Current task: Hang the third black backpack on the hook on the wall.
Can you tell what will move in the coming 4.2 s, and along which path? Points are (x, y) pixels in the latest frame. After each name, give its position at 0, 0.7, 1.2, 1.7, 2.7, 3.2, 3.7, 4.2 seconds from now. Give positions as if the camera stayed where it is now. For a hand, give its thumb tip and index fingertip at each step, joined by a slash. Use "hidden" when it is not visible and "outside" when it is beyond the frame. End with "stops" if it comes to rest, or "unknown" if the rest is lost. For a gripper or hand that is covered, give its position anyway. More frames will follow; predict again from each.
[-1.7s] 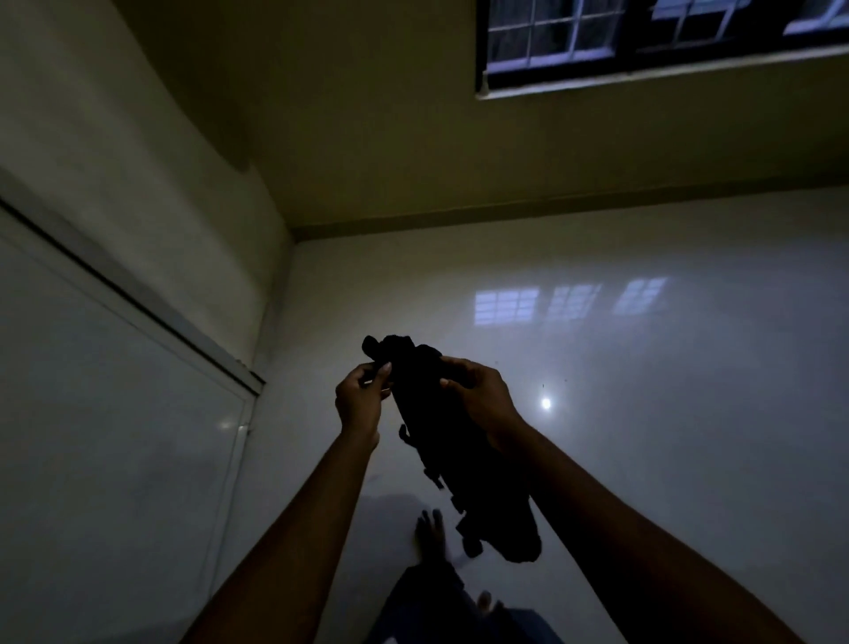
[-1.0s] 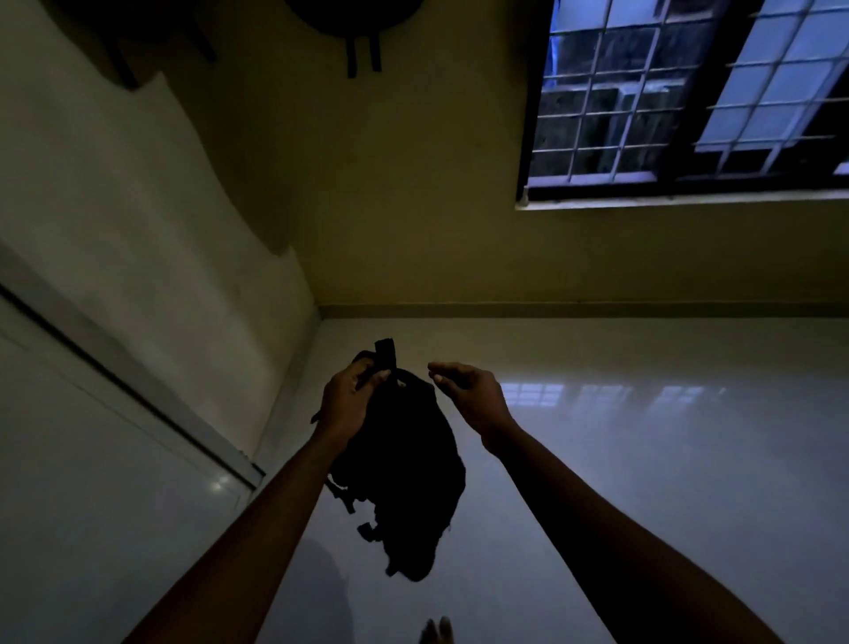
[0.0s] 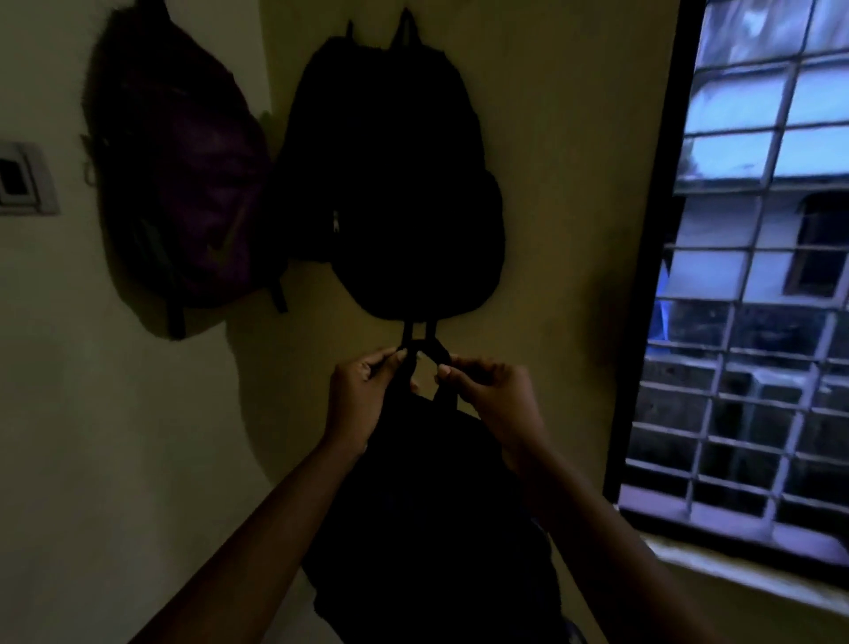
black backpack with small logo: (435, 531) (489, 217) (482, 127) (468, 103) (464, 124) (476, 153) (456, 174) (456, 174)
left hand: (402, 353)/(413, 351) (479, 120)/(473, 105) (467, 14)/(465, 18) outside (453, 24)/(449, 23) (459, 47)/(452, 48) (490, 200)/(490, 206) outside
right hand: (444, 374)/(438, 363) (501, 107)/(500, 104) (499, 22)/(496, 14) outside (480, 15)/(478, 15) (502, 37)/(490, 58) (569, 179)/(551, 196) outside

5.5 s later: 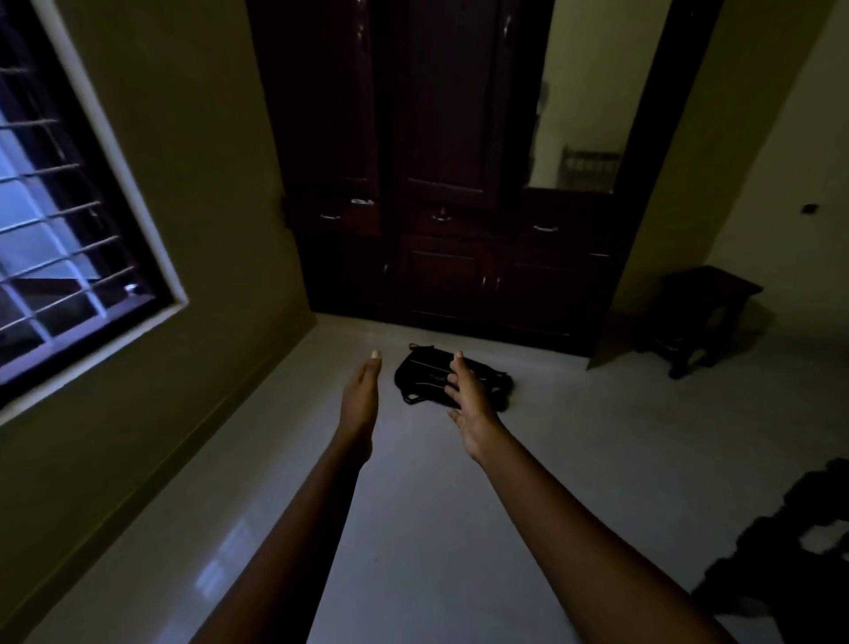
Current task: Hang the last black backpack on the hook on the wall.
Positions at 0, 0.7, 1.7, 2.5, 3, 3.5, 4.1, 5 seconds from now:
black "Good Friends" backpack: (444, 377) (444, 377) (444, 377) (429, 421) (417, 452) (301, 556) outside hidden
left hand: (380, 349)/(381, 351) (458, 305)/(452, 313) (454, 402)/(452, 407) (412, 374)/(403, 387) (358, 486)/(360, 507) (204, 611)/(203, 643) outside unknown
right hand: (459, 348)/(454, 356) (479, 308)/(479, 316) (467, 401)/(462, 399) (398, 384)/(397, 396) (392, 438)/(364, 454) (225, 595)/(253, 549) outside unknown

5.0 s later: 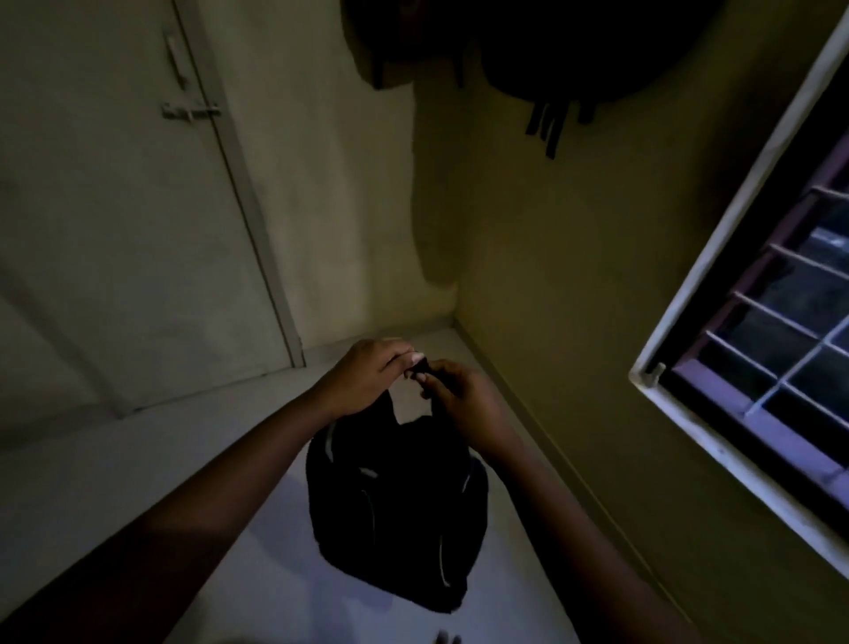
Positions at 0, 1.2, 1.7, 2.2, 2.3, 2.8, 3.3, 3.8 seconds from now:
black "Good Friends" backpack: (398, 505) (525, 125) outside outside outside outside outside outside
left hand: (418, 342)/(404, 365) outside outside outside outside outside outside outside
right hand: (418, 363)/(411, 364) outside outside outside outside outside outside outside

